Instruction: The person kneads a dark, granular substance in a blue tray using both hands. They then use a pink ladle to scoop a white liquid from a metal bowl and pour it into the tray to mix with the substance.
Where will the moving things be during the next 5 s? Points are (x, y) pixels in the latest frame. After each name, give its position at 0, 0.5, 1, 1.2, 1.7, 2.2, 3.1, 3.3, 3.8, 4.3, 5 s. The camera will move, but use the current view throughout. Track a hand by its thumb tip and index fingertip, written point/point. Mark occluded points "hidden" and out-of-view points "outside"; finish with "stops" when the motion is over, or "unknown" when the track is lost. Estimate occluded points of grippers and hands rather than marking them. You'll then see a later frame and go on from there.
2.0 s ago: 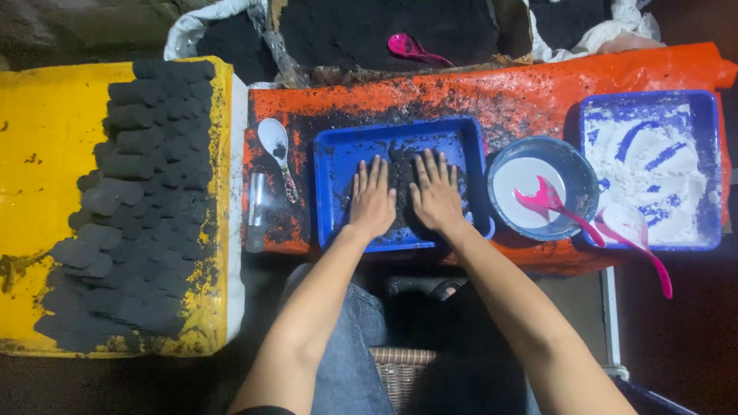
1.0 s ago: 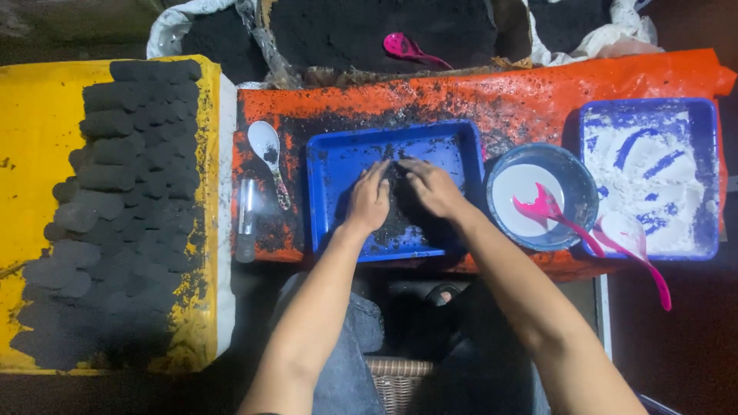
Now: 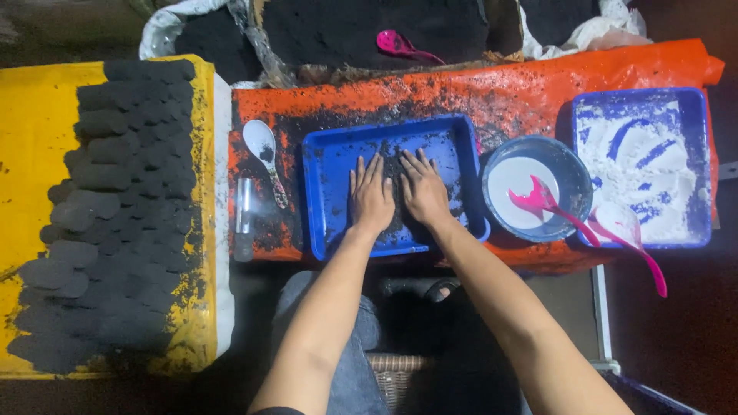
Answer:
left hand: (389, 180)/(382, 158) (389, 182)/(381, 158) (393, 189)/(381, 157) (396, 192)/(379, 159) (397, 205)/(374, 166) (394, 200)/(372, 168) (388, 228)/(360, 170) (382, 245)/(357, 176) (396, 234)/(363, 164) (404, 225)/(370, 161) (415, 204)/(382, 156)
right hand: (402, 175)/(399, 158) (401, 176)/(401, 158) (396, 184)/(401, 157) (397, 185)/(404, 157) (398, 200)/(412, 163) (401, 199)/(415, 165) (414, 215)/(426, 160) (421, 232)/(425, 162) (412, 232)/(421, 160) (408, 223)/(421, 155) (395, 226)/(407, 154)

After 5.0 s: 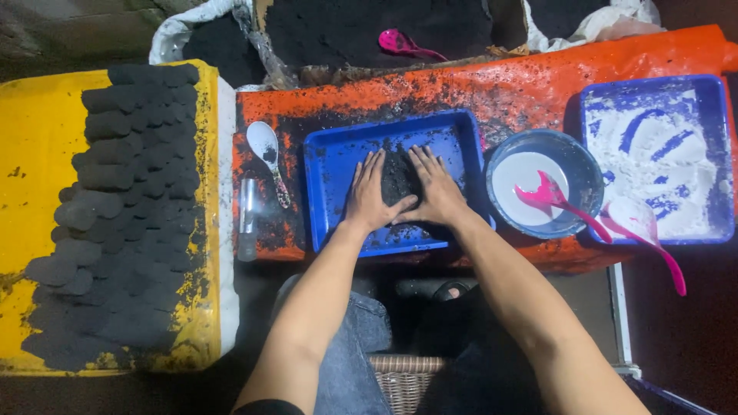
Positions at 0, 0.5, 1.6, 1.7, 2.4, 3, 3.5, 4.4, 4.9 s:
left hand: (417, 201)/(384, 153) (416, 197)/(394, 154) (398, 198)/(392, 154) (400, 198)/(392, 154) (397, 183)/(391, 154) (395, 174)/(391, 156) (395, 176)/(392, 152) stops
right hand: (398, 224)/(408, 150) (393, 218)/(395, 154) (408, 195)/(407, 149) (409, 196)/(406, 150) (404, 180)/(405, 152) (402, 170)/(402, 157) (403, 173)/(401, 154) (410, 178)/(401, 157) (414, 181)/(400, 157)

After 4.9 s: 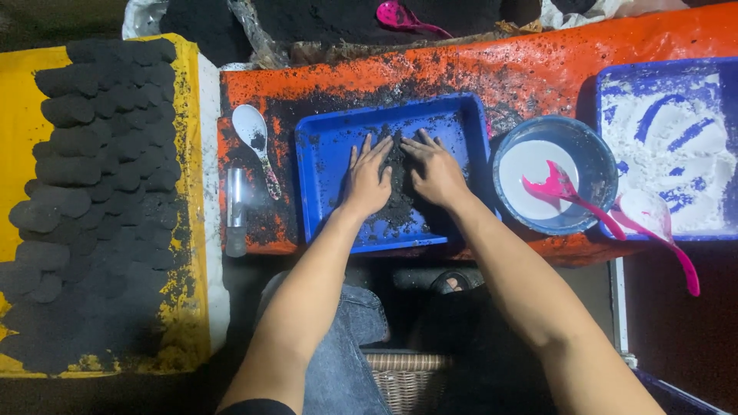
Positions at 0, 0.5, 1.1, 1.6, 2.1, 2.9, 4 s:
pink plastic ladle: (568, 193) (568, 193) (568, 193) (568, 193) (568, 193) (568, 193) (537, 174)
left hand: (388, 169)/(393, 142) (387, 176)/(392, 141) (389, 184)/(391, 142) (394, 191)/(393, 141) (366, 145)/(373, 140) (394, 174)/(405, 182) (510, 156)/(492, 155)
right hand: (414, 171)/(400, 146) (410, 174)/(399, 145) (410, 184)/(399, 144) (407, 190)/(399, 144) (420, 137)/(422, 141) (552, 173)/(535, 177) (599, 191)/(592, 197)

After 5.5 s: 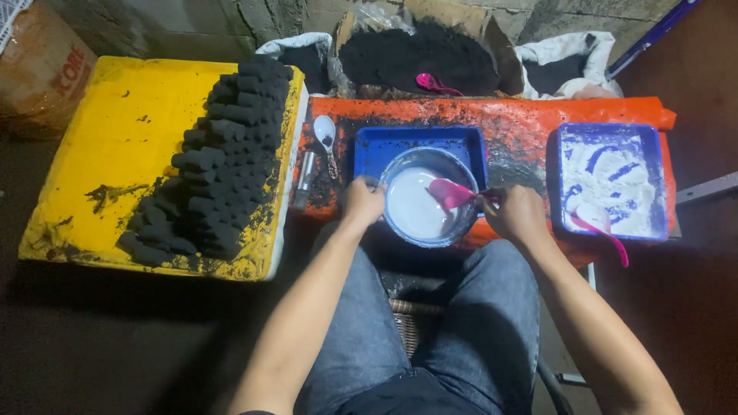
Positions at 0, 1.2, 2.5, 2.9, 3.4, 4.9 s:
pink plastic ladle: (461, 195) (433, 213) (437, 222) (429, 207) (450, 175) (446, 181)
right hand: (480, 200)/(482, 198) (449, 217)/(450, 216) (455, 221)/(455, 220) (443, 209)/(444, 208) (466, 189)/(465, 179) (467, 191)/(471, 197)

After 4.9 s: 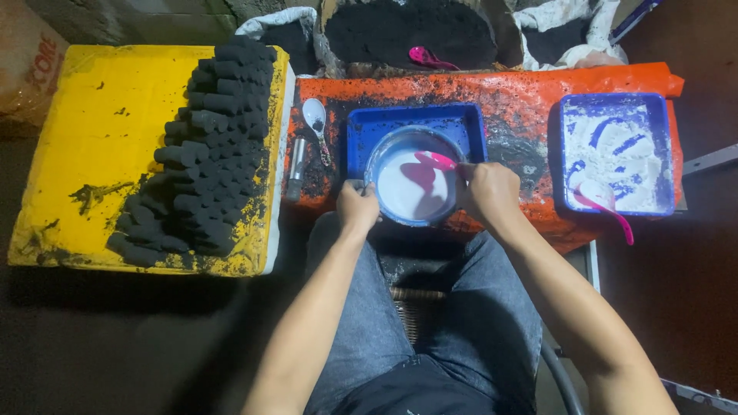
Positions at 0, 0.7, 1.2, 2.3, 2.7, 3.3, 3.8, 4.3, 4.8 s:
round blue-grey bowl: (415, 175) (419, 184) (417, 181) (424, 182) (425, 185) (419, 177) (392, 142) (373, 123) (370, 122)
pink plastic ladle: (443, 163) (441, 178) (428, 210) (427, 207) (417, 193) (427, 177) (456, 149) (464, 145) (454, 144)
left hand: (376, 186)/(368, 188) (375, 195)/(368, 197) (379, 193)/(368, 193) (379, 192)/(371, 193) (382, 194)/(373, 195) (376, 187)/(367, 187) (353, 157)/(347, 158) (336, 146)/(330, 149) (336, 145)/(328, 149)
right hand: (465, 175)/(469, 180) (455, 192)/(458, 192) (446, 218)/(445, 213) (440, 212)/(440, 213) (430, 199)/(431, 200) (439, 182)/(441, 188) (475, 157)/(482, 162) (478, 151)/(484, 153) (464, 154)/(467, 154)

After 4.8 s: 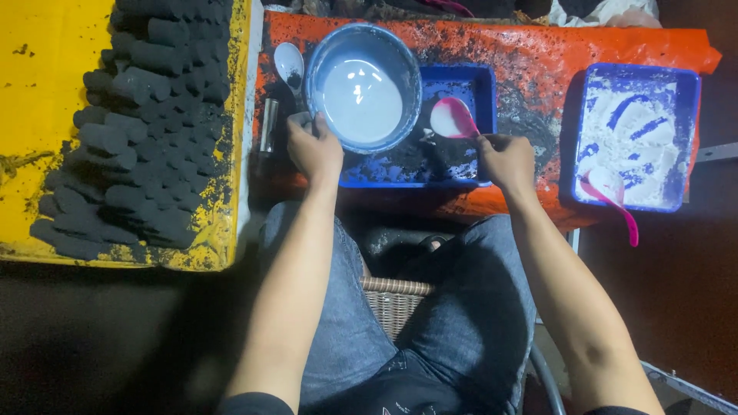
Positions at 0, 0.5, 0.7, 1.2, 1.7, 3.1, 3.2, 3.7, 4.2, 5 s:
round blue-grey bowl: (362, 88) (362, 89) (369, 91) (382, 94) (384, 95) (396, 104) (394, 102) (366, 83) stops
pink plastic ladle: (464, 126) (457, 118) (454, 109) (429, 88) (418, 117) (413, 97) (422, 100) (464, 121) stops
left hand: (318, 116)/(308, 119) (317, 117)/(310, 120) (323, 117)/(316, 119) (335, 116)/(325, 117) (335, 115)/(327, 117) (349, 119)/(339, 120) (346, 118)/(337, 119) (322, 112)/(313, 115) stops
right hand: (475, 140)/(478, 138) (472, 135)/(474, 130) (472, 129)/(473, 122) (452, 107)/(454, 105) (440, 129)/(441, 132) (425, 114)/(431, 119) (435, 116)/(438, 122) (479, 131)/(484, 133) (478, 135)/(480, 136) (481, 135)/(485, 133)

